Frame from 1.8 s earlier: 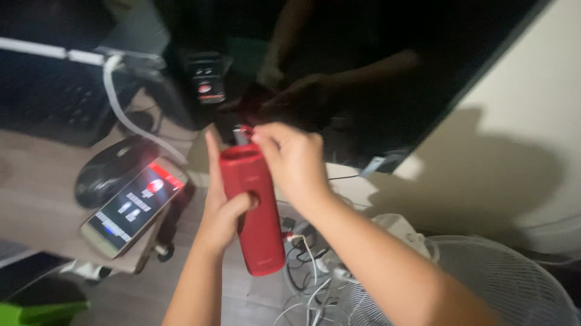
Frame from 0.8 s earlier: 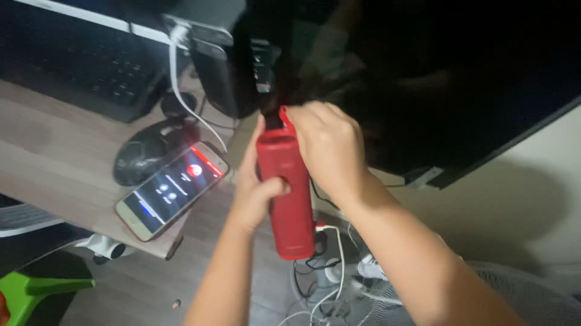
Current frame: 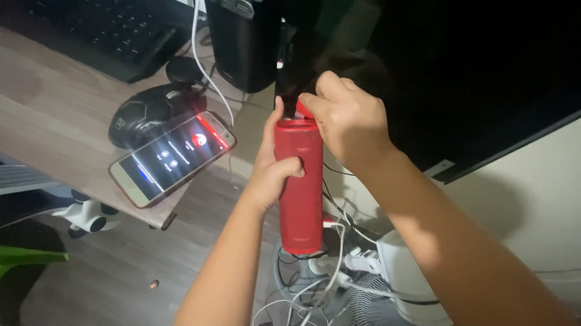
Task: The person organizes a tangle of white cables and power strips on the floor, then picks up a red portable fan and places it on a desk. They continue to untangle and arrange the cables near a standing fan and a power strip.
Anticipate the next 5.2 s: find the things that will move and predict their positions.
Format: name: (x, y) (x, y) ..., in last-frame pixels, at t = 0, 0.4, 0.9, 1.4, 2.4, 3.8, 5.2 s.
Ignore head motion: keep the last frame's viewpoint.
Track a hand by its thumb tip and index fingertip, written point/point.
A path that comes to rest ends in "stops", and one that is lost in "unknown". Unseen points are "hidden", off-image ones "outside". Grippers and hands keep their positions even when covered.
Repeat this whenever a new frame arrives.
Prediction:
red cylindrical speaker: (300, 186) (290, 178) (276, 153) (292, 161) stops
white power strip with red switch: hidden hidden outside outside outside (259, 292) (259, 292)
left hand: (296, 167)/(278, 99) (289, 176)/(259, 120) (275, 165)/(273, 143) (220, 303)/(224, 298) outside outside outside
right hand: (317, 111)/(306, 98) (296, 130)/(300, 100) (307, 131)/(306, 110) (328, 137)/(333, 128) outside outside outside

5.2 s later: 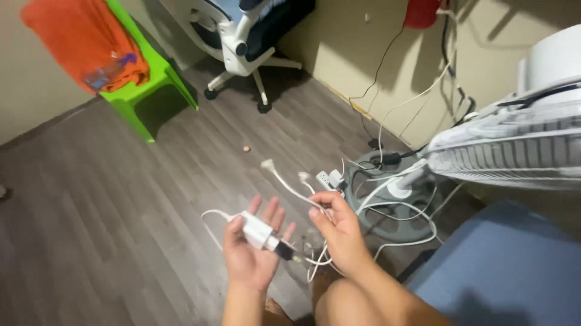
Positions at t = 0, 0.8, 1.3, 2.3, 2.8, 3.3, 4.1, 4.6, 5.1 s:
white charger with black plug adapter and cord: (261, 234) (183, 288) (164, 218) (28, 196) outside outside outside outside outside
white USB cable: (309, 200) (290, 247) (244, 223) (116, 170) (21, 91) outside outside outside outside
left hand: (239, 220)/(259, 200) (140, 288)/(168, 285) (132, 195)/(151, 195) (9, 171)/(57, 162) outside/(6, 72) outside outside outside (42, 283)/(54, 316)
right hand: (313, 212)/(311, 200) (331, 252)/(329, 248) (294, 225)/(298, 175) (157, 201)/(150, 214) (59, 129)/(66, 138) outside outside outside outside

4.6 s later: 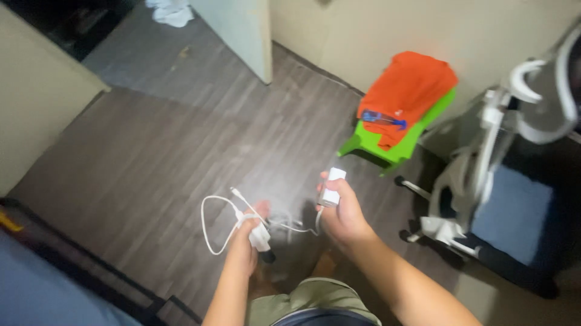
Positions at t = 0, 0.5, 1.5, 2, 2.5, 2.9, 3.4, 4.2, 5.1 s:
white charger with black plug adapter and cord: (260, 236) (266, 243) (283, 261) (243, 271) (210, 289) (272, 266) (279, 256) (316, 266) (305, 268)
white USB cable: (292, 227) (282, 230) (307, 250) (278, 252) (298, 201) (283, 220) (304, 235) (324, 244) (327, 239)
white wall charger block: (332, 187) (289, 204) (330, 244) (291, 231) (329, 188) (286, 287) (329, 247) (355, 216) (354, 220)
left hand: (255, 222)/(260, 208) (237, 264)/(224, 269) (267, 225)/(293, 228) (240, 229)/(251, 243) (202, 258)/(214, 257) (275, 226)/(289, 231) (278, 217)/(288, 221) (321, 229)/(322, 237) (313, 234)/(314, 223)
right hand: (332, 184)/(326, 176) (310, 199)/(311, 183) (336, 223)/(319, 208) (301, 210)/(280, 200) (351, 161)/(330, 148) (347, 213)/(308, 200) (324, 217)/(316, 221) (351, 188)/(336, 196) (359, 193)/(333, 191)

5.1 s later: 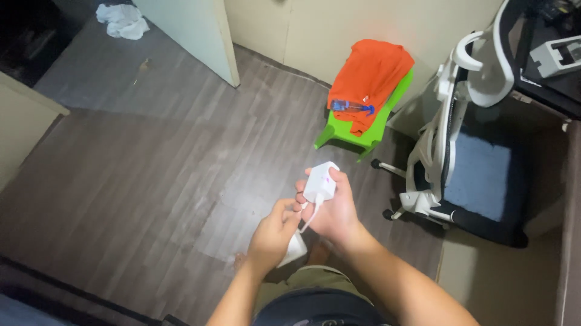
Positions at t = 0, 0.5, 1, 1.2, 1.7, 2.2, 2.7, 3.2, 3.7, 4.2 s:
white charger with black plug adapter and cord: (292, 249) (279, 244) (292, 237) (290, 232) (281, 225) (283, 232) (265, 227) (276, 234) (303, 245) (359, 196)
white USB cable: (310, 218) (314, 220) (313, 240) (318, 228) (330, 199) (341, 172) (283, 176) hidden hidden hidden
white wall charger block: (321, 182) (352, 176) (329, 218) (324, 215) (315, 208) (323, 196) (330, 183) (355, 191) (325, 247) (380, 204)
left hand: (295, 216)/(296, 206) (280, 212)/(285, 214) (287, 210)/(295, 207) (288, 205)/(295, 205) (270, 195)/(283, 199) (281, 200)/(285, 195) (254, 191)/(271, 203) (268, 205)/(280, 217) (298, 214)/(319, 225) (323, 203)/(328, 186)
right hand: (333, 169)/(308, 172) (350, 170)/(343, 155) (328, 179)/(314, 203) (312, 202)/(298, 199) (301, 203)/(304, 199) (305, 234)/(298, 221) (317, 170)/(319, 172) (338, 203)/(350, 176) (319, 267)/(299, 246) (361, 209)/(366, 179)

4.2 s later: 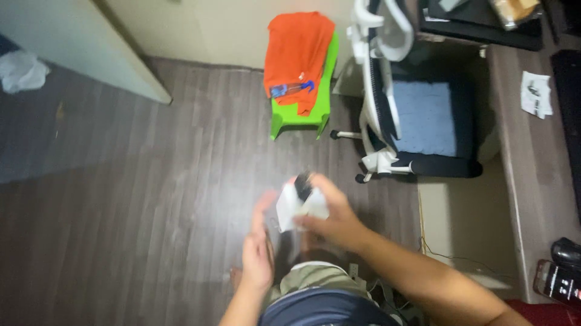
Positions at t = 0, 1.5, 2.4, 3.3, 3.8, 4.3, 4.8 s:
white charger with black plug adapter and cord: (290, 206) hidden (449, 325) outside outside outside (439, 285)
white USB cable: hidden hidden (485, 323) outside (500, 310) (437, 289) (484, 272)
white wall charger block: (314, 206) hidden outside outside outside outside (451, 302)
left hand: (262, 223)/(267, 198) (392, 138)/(375, 141) (479, 300)/(462, 285) outside/(512, 318) (404, 240)/(389, 231) (312, 231)/(324, 215) (472, 286)/(477, 270)
right hand: (295, 220)/(294, 185) (345, 183)/(363, 170) outside outside outside outside (488, 280)/(474, 282)

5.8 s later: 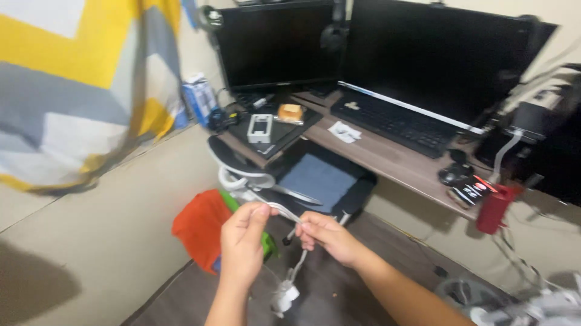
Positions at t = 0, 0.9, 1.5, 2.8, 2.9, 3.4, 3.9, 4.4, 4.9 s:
white charger with black plug adapter and cord: (282, 300) (389, 275) (500, 278) outside outside hidden hidden hidden hidden
white USB cable: (287, 214) (401, 233) (487, 239) outside outside outside outside stops
white wall charger block: (290, 292) (398, 278) (510, 281) outside outside hidden hidden hidden hidden
left hand: (265, 207)/(276, 211) (402, 223)/(397, 233) (499, 233)/(491, 242) outside outside outside outside/(526, 324) outside/(494, 324) (495, 317)/(488, 313)
right hand: (304, 225)/(301, 233) (409, 250)/(405, 256) (503, 249)/(497, 251) outside outside outside outside outside outside

